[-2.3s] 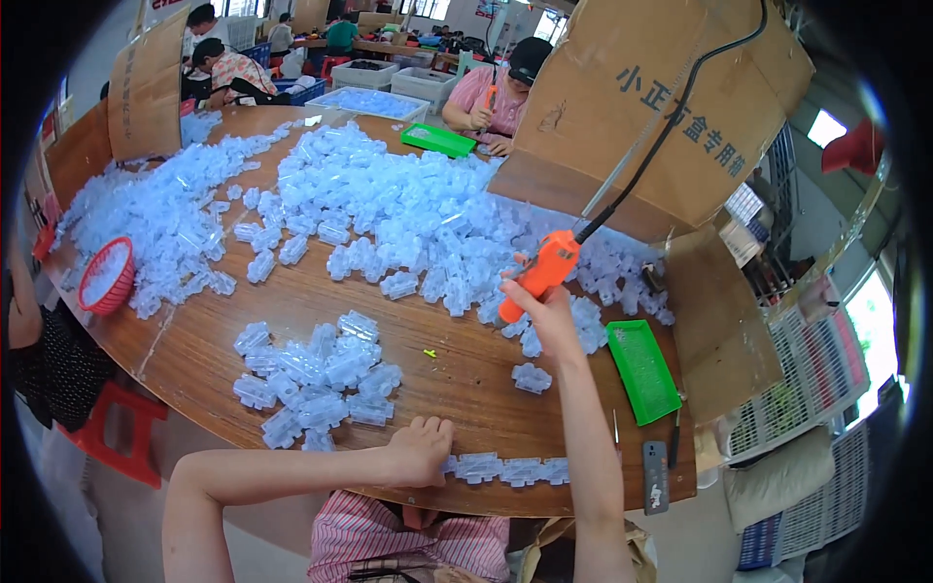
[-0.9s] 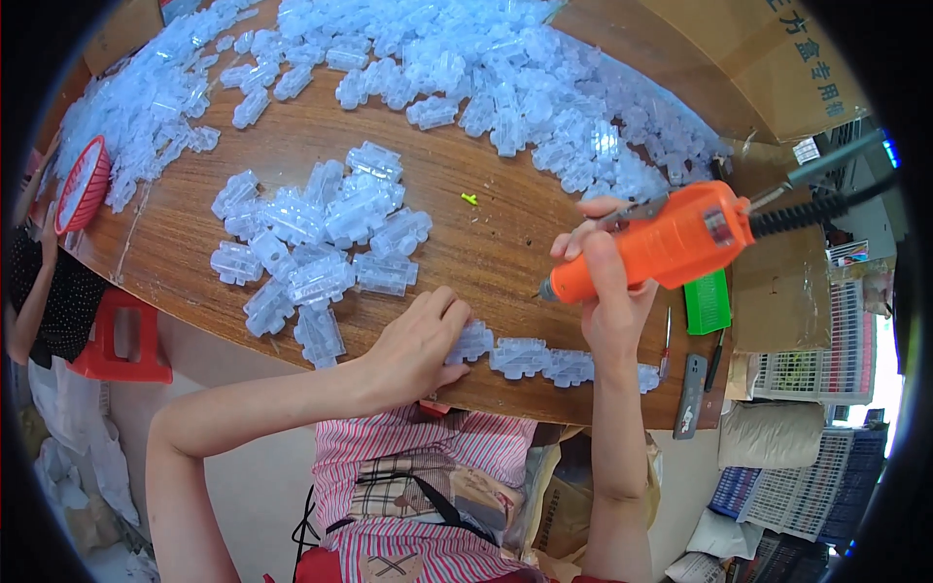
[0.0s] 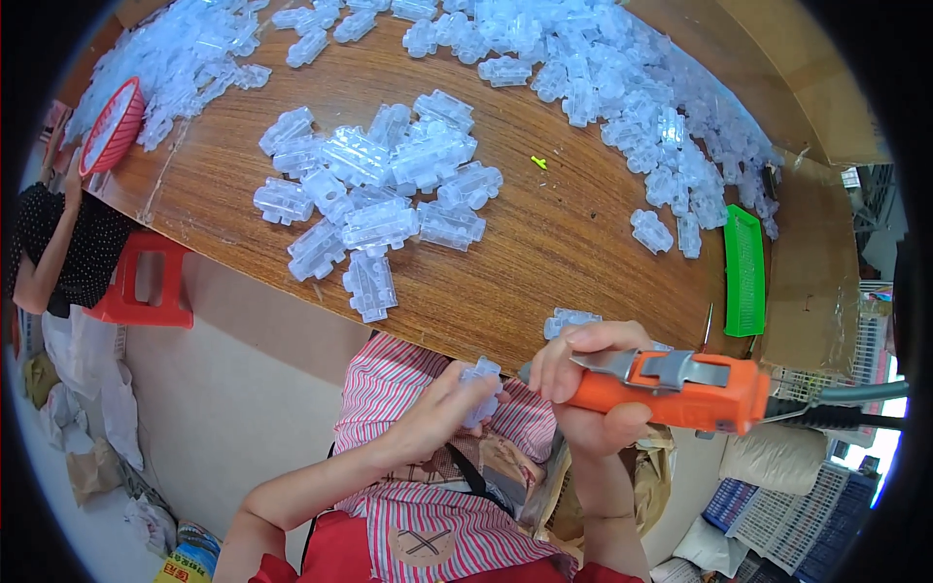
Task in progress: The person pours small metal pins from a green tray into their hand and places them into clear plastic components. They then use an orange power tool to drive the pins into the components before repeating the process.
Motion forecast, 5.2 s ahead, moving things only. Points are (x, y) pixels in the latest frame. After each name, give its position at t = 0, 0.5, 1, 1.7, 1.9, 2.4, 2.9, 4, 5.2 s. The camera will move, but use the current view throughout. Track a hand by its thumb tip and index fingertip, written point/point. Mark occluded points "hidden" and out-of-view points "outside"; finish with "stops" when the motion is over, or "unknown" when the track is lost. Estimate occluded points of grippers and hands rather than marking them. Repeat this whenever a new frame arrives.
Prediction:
orange electric screwdriver: (656, 388) (624, 404) (603, 425) (647, 420) (629, 421) (610, 415) (597, 435) (604, 419) (738, 368)
clear plastic component: (480, 391) (484, 385) (486, 384) (485, 384) (485, 382) (487, 377) (483, 372) (468, 371) (548, 253)
left hand: (501, 389)/(492, 380) (470, 359)/(500, 369) (472, 359)/(500, 377) (477, 377)/(488, 368) (485, 383)/(475, 371) (494, 385)/(471, 370) (493, 384)/(471, 371) (477, 378)/(451, 365) (574, 351)/(582, 307)
right hand: (653, 426)/(575, 330) (614, 444)/(553, 344) (560, 467)/(521, 377) (638, 482)/(565, 366) (624, 470)/(552, 366) (594, 457)/(532, 363) (549, 468)/(515, 373) (561, 455)/(530, 369) (739, 361)/(710, 310)

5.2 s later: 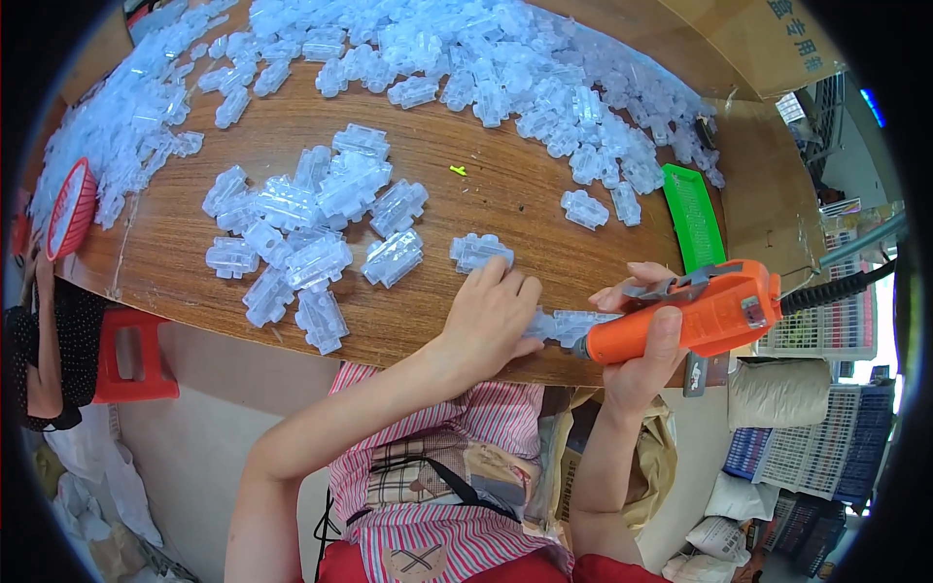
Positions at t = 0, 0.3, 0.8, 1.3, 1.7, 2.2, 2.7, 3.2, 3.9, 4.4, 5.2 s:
orange electric screwdriver: (685, 316) (658, 333) (575, 393) (542, 405) (595, 392) (557, 390) (539, 419) (546, 373) (556, 387) (534, 400) (701, 323)
clear plastic component: (535, 324) (447, 388) (439, 393) (442, 391) (444, 391) (444, 379) (438, 376) (443, 379) (425, 378) (424, 376) (489, 307)
left hand: (531, 342)/(527, 298) (474, 400)/(457, 374) (443, 391)/(454, 388) (446, 391)/(453, 388) (444, 391)/(448, 376) (448, 385)/(440, 379) (448, 390)/(440, 377) (449, 386)/(441, 378) (434, 384)/(415, 374) (434, 383)/(412, 372) (493, 312)/(459, 297)
right hand: (681, 309)/(644, 268) (675, 343)/(599, 284) (575, 440)/(490, 353) (512, 455)/(457, 376) (619, 446)/(518, 349) (552, 436)/(474, 352) (517, 457)/(458, 379) (527, 417)/(461, 337) (561, 443)/(475, 352) (515, 446)/(458, 366) (649, 335)/(615, 271)

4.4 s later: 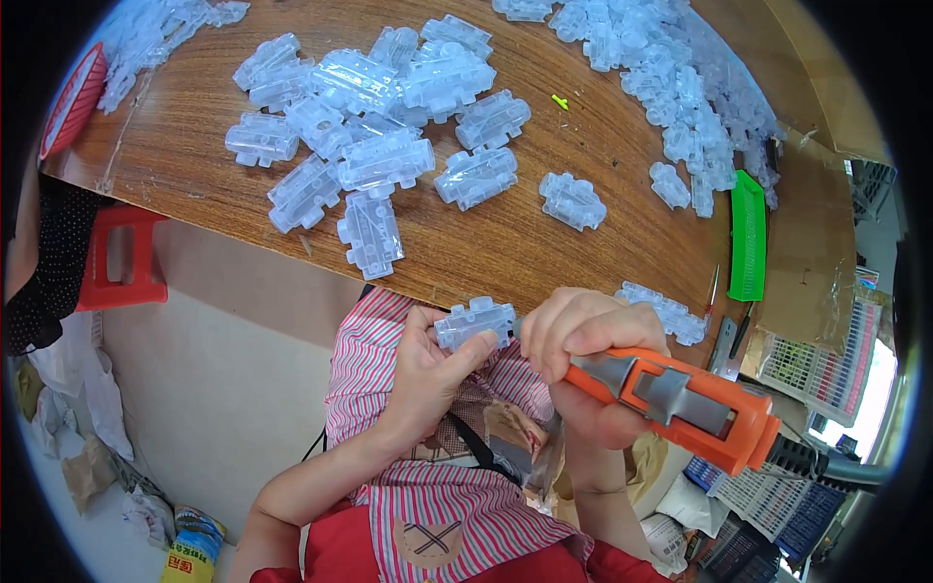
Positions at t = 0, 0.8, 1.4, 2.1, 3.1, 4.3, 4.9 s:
orange electric screwdriver: (671, 402) (797, 357) (795, 370) (712, 389) (712, 415) (751, 429) (675, 418)
clear plastic component: (475, 325) (569, 264) (596, 217) stops
clear plastic component: (639, 297) (639, 297) (653, 313) (483, 344) (486, 343) (478, 340) (479, 324)
left hand: (485, 335)/(458, 317) (573, 271)/(533, 244) (624, 320)/(636, 289) (480, 341)/(488, 335) (485, 338)/(491, 335) (473, 351)/(471, 326) (486, 331)/(470, 317)
right hand: (642, 452)/(573, 339) (771, 358)/(742, 278) (800, 377)/(770, 300) (716, 436)/(633, 318) (704, 468)/(628, 350) (748, 497)/(694, 371) (586, 431)/(591, 359)

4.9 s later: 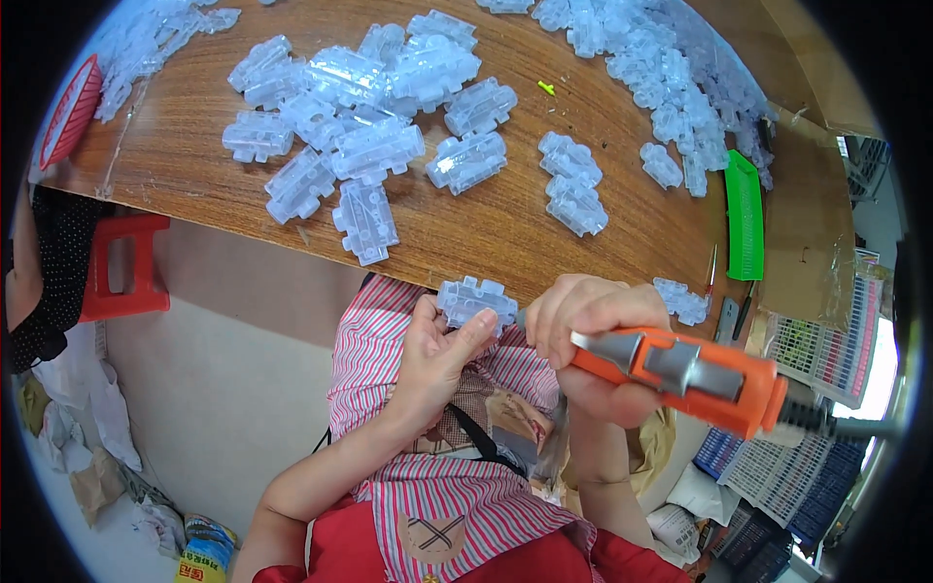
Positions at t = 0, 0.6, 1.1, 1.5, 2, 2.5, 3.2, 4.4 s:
orange electric screwdriver: (678, 377) (707, 349) (814, 317) (820, 351) (788, 344) (693, 354) (696, 358) (658, 374)
clear plastic component: (477, 305) (480, 301) (589, 237) (602, 229) stops
clear plastic component: (671, 296) (671, 296) (671, 296) (668, 290) (536, 341) (487, 325) (493, 324) (489, 303)
left hand: (483, 311)/(468, 300) (486, 309)/(469, 299) (590, 236)/(566, 205) (659, 304)/(656, 270) (550, 355)/(537, 329) (483, 326)/(481, 322) (493, 328)/(484, 321) (494, 323)/(477, 313)
right hand: (586, 396)/(586, 321) (671, 395)/(598, 277) (824, 312)/(785, 257) (828, 353)/(798, 290) (803, 389)/(744, 281) (702, 413)/(598, 288) (683, 420)/(583, 284) (625, 432)/(548, 304)

